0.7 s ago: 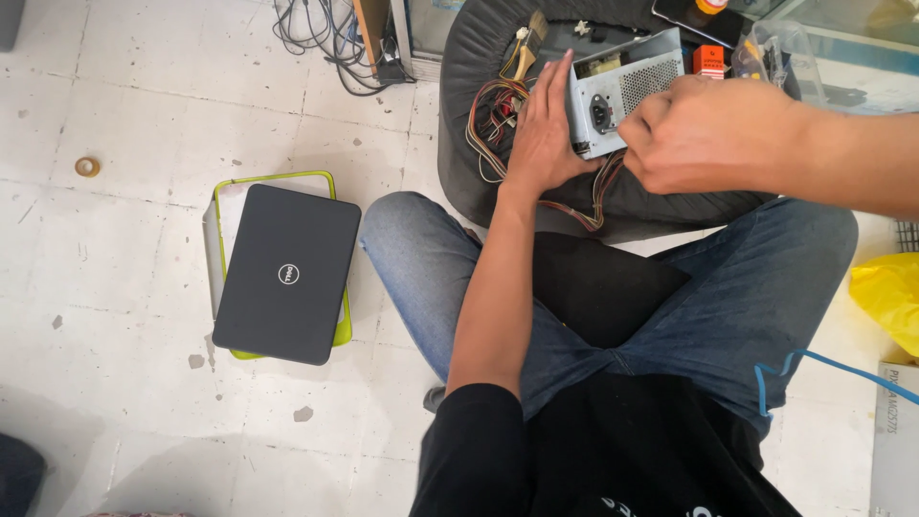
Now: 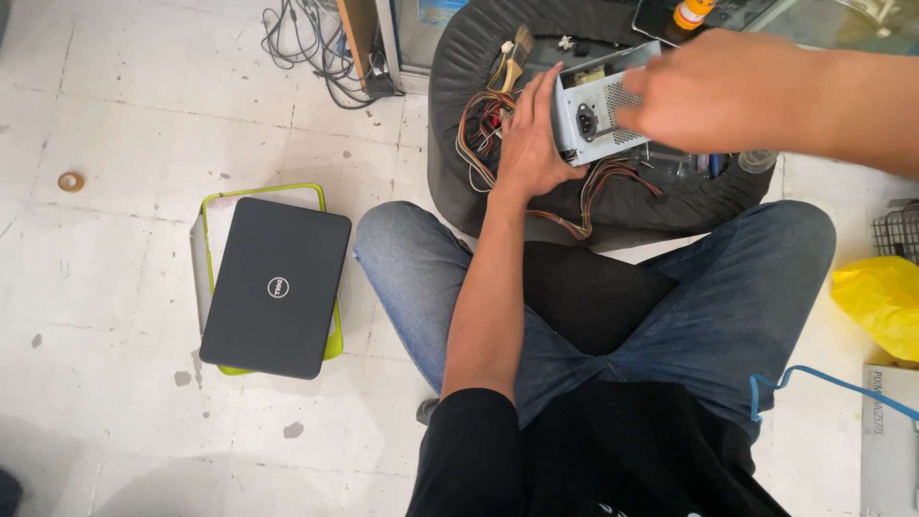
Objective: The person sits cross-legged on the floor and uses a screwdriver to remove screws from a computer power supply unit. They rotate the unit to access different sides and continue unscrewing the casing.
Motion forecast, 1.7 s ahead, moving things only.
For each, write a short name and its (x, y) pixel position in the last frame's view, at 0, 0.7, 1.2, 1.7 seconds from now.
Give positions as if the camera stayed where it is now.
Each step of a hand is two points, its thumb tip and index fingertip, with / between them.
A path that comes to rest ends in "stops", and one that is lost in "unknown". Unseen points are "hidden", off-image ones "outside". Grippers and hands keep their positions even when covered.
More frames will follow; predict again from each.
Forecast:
right hand: (674, 109)/(653, 116) (679, 117)/(645, 124) (642, 111)/(662, 124) (642, 126)/(651, 133)

